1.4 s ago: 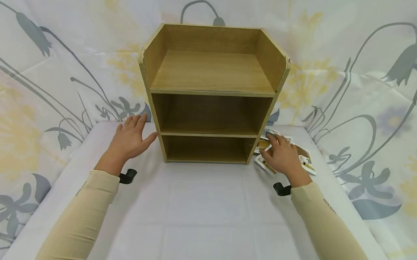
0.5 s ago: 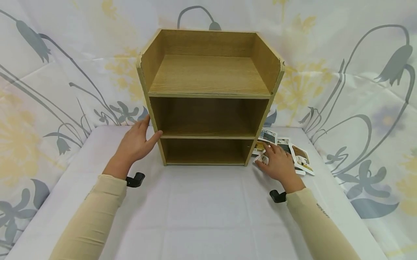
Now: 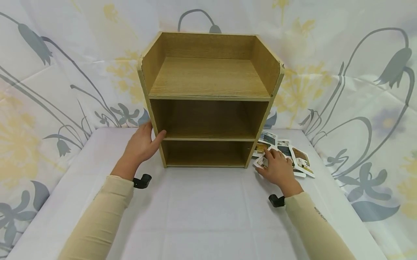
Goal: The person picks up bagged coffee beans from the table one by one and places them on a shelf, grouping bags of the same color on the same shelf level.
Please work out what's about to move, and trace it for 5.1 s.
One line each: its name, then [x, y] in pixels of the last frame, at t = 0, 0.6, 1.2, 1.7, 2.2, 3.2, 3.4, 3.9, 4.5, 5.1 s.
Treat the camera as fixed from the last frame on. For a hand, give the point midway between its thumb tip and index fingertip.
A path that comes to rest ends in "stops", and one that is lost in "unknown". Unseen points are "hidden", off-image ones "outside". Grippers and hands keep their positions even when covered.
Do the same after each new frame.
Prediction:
white coffee bag with brown and yellow label: [266, 161] [268, 160] [273, 156] [281, 150] [281, 146] [291, 131] [291, 130] [290, 129] [288, 118] [281, 108]
right hand: [262, 158] [264, 160] [270, 157] [279, 151] [286, 142] [302, 127] [303, 126] [305, 124] [302, 115] [295, 105]

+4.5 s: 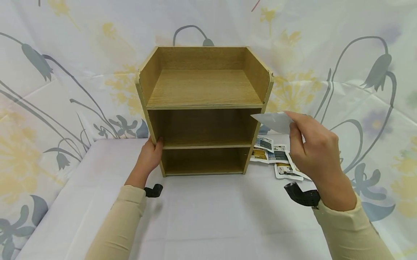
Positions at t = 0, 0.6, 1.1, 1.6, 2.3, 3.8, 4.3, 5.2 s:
white coffee bag with brown and yellow label: [276, 121] [267, 112] [259, 103] [250, 101] [238, 102] [235, 95] [233, 92] [232, 90]
right hand: [291, 119] [283, 110] [273, 102] [261, 100] [247, 105] [231, 102] [229, 99] [228, 95]

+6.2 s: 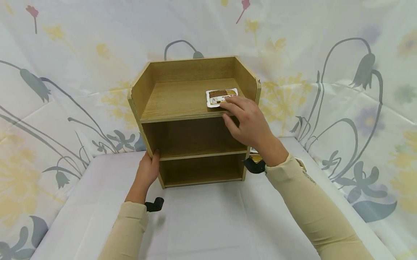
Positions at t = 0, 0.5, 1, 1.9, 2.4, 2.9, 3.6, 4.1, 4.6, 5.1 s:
right hand: [223, 110] [232, 115] [243, 122] [254, 135] [256, 141] [255, 145] [254, 152] [253, 156] [253, 158] [253, 160]

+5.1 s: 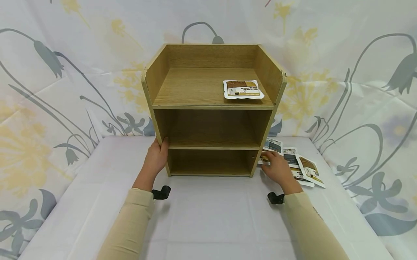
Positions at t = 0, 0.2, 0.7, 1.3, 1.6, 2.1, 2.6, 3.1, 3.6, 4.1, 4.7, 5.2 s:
white coffee bag with black and yellow label: [265, 158] [264, 158] [263, 158] [262, 160] [262, 160] [264, 157] [267, 154] [268, 155] [272, 154] [274, 153] [276, 150] [281, 148]
right hand: [264, 158] [263, 158] [263, 158] [264, 159] [264, 159] [267, 157] [269, 154] [271, 152] [277, 151] [281, 149] [284, 145] [290, 144]

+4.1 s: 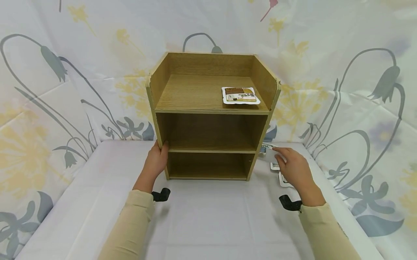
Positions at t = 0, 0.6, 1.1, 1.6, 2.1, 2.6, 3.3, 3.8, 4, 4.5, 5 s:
white coffee bag with black and yellow label: [270, 155] [272, 152] [276, 150] [279, 149] [279, 149] [273, 148] [258, 149] [246, 148] [241, 146] [227, 141] [216, 135]
right hand: [276, 152] [279, 148] [285, 147] [289, 146] [291, 144] [285, 146] [269, 146] [257, 145] [253, 144] [239, 140] [229, 134]

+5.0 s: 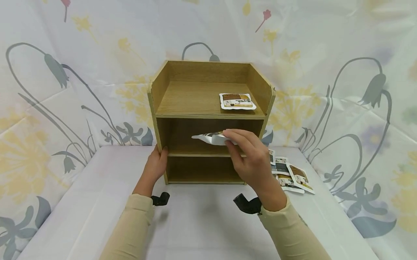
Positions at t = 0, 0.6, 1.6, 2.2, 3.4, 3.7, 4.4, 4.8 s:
white coffee bag with black and yellow label: [214, 138] [205, 128] [201, 117] [201, 115] [193, 108] [192, 105] [190, 100] [188, 98]
right hand: [226, 137] [220, 128] [209, 122] [205, 121] [196, 116] [194, 112] [189, 107] [187, 105]

